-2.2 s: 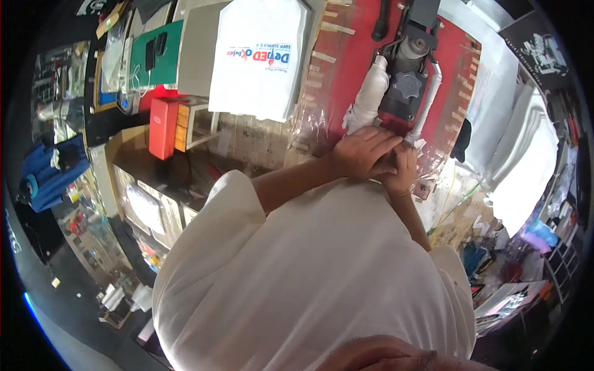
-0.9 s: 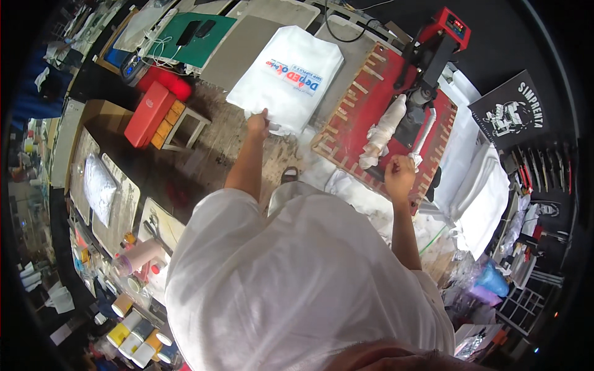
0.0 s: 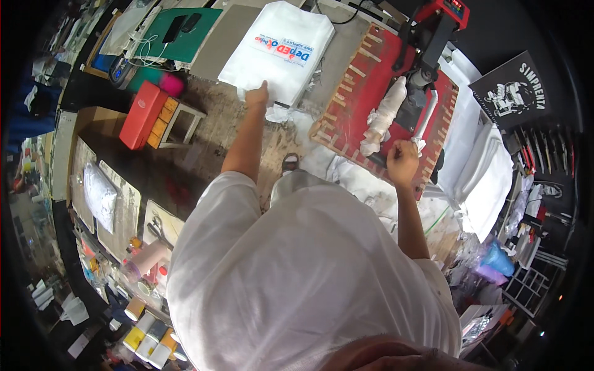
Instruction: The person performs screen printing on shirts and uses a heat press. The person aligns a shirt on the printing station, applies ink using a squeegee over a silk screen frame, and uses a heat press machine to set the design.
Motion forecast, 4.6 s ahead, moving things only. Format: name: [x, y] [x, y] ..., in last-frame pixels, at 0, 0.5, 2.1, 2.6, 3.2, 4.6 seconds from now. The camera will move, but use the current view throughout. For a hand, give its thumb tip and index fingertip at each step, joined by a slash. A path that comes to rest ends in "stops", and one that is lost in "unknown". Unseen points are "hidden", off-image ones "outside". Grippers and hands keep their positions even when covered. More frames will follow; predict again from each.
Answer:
printed white tote bag stack: [278, 53] [270, 47] [296, 54] stops
red heat press top with handle: [392, 109] [411, 110] [422, 116] [419, 125] [431, 126] [460, 93]
black cloth: [437, 167] [437, 167] [437, 167] [437, 167] [437, 167] [395, 194]
left hand: [262, 80]/[253, 94] [262, 80]/[247, 86] [415, 94]/[398, 70] [411, 86]/[392, 78] [398, 72]/[382, 69] [392, 196]/[397, 184]
right hand: [395, 145]/[396, 142] [390, 146]/[393, 143] [373, 142]/[375, 143] [374, 140]/[377, 145] [429, 157]/[426, 157] [408, 199]/[401, 187]

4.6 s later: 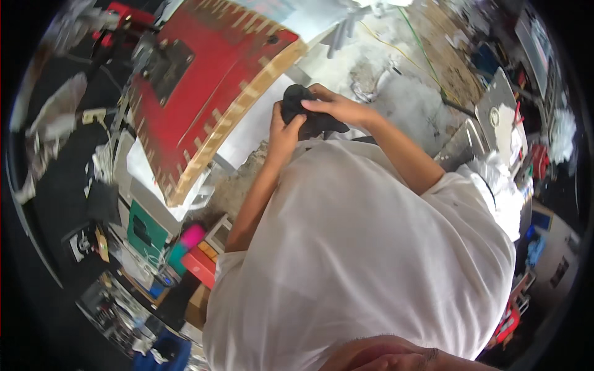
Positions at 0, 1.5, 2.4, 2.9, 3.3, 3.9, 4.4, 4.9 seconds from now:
black cloth: [304, 109] [230, 79] [196, 97] [195, 99] [229, 57] [251, 59] [251, 66] [232, 87]
left hand: [303, 115]/[296, 101] [284, 147]/[263, 127] [283, 141]/[263, 126] [280, 141]/[262, 126] [281, 141]/[261, 127] [272, 146]/[256, 130] [272, 148]/[257, 132] [253, 137]/[233, 133]
right hand: [305, 106]/[303, 96] [239, 84]/[229, 79] [202, 93]/[198, 93] [198, 97]/[199, 95] [234, 62]/[229, 55] [250, 60]/[250, 60] [250, 61]/[248, 61] [235, 82]/[237, 80]

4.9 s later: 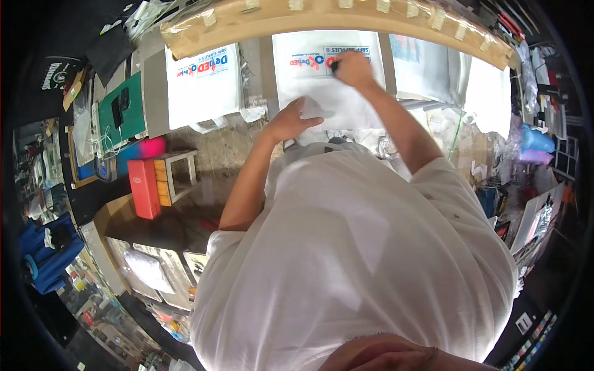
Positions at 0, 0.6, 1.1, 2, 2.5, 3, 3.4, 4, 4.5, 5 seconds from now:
black cloth: [337, 67] [292, 48] [293, 47] [412, 76] [402, 130] [413, 84] stops
plain white tote bag: [489, 97] [489, 97] [489, 97] [489, 97] [489, 97] [498, 93] [497, 93] [423, 138] [354, 98] [331, 67]
left hand: [322, 121]/[299, 99] [311, 96]/[286, 83] [307, 95]/[291, 77] [303, 91]/[277, 79] [276, 98]/[265, 97] [263, 94]/[258, 98] [292, 83]/[290, 84] [406, 129]/[402, 119] [307, 93]/[307, 89] [284, 59]/[273, 61]
right hand: [338, 65]/[339, 64] [298, 43]/[293, 36] [299, 53]/[293, 38] [409, 62]/[413, 62] [401, 131]/[393, 124] [451, 88]/[461, 87] [475, 99]/[474, 100] [395, 170]/[391, 169] [399, 114]/[395, 108] [375, 71]/[381, 71]

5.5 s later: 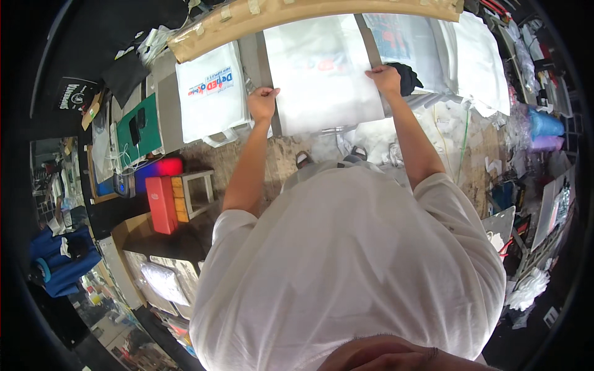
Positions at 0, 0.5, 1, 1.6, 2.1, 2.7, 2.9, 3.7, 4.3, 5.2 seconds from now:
plain white tote bag: [321, 76] [329, 80] [348, 81] [322, 82] stops
logo transfer film: [390, 37] [398, 45] [390, 37] [423, 33] [313, 64] [319, 61] stops
left hand: [278, 90]/[271, 92] [335, 115]/[319, 85] [326, 121]/[313, 87] [314, 116]/[307, 87] [334, 116]/[317, 88] [327, 112]/[316, 84] [328, 111]/[314, 84] [330, 107]/[313, 84] [330, 106]/[315, 84] unknown
right hand: [365, 73]/[372, 73] [381, 62]/[386, 65] [393, 62]/[397, 64] [384, 51]/[381, 46] [350, 75]/[347, 67] [359, 73]/[356, 67] [359, 72]/[355, 65] [340, 99]/[355, 75] [340, 99]/[354, 75] outside

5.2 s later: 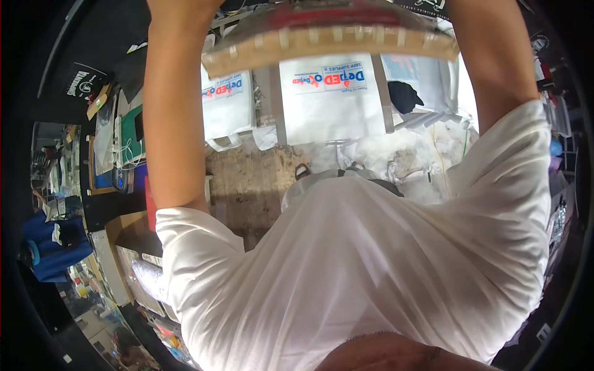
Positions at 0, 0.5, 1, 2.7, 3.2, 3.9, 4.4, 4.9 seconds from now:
red heat press top with handle: [329, 28] [332, 66] [334, 77] [333, 71] [333, 72] [334, 71] [336, 74] [346, 68]
right hand: outside [343, 122]/[342, 93] [341, 116]/[341, 93] [336, 115]/[337, 112] [331, 116]/[337, 119] [327, 119]/[338, 121] [322, 123]/[335, 119] [313, 142]/[334, 128]

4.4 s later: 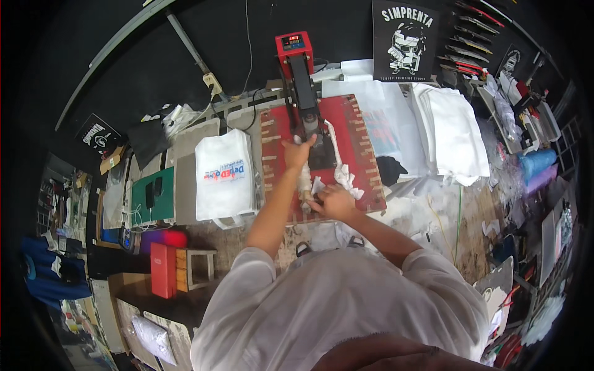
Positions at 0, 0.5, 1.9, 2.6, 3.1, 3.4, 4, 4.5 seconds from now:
red heat press top with handle: [320, 158] [328, 152] [320, 145] stops
black cloth: [390, 170] [390, 170] [379, 232] hidden hidden hidden [295, 158] [295, 157]
left hand: [313, 136]/[284, 139] [314, 136]/[300, 135] [377, 247]/[375, 221] [326, 237]/[322, 211] [328, 239]/[323, 213] [326, 241]/[322, 213] [330, 238]/[324, 212] [332, 238]/[325, 212]
right hand: [310, 204]/[322, 199] [301, 223]/[319, 209] [381, 228]/[381, 221] [304, 178]/[302, 162] [322, 176]/[321, 169] [326, 169]/[326, 165] [295, 164]/[292, 158] [296, 163]/[292, 156]

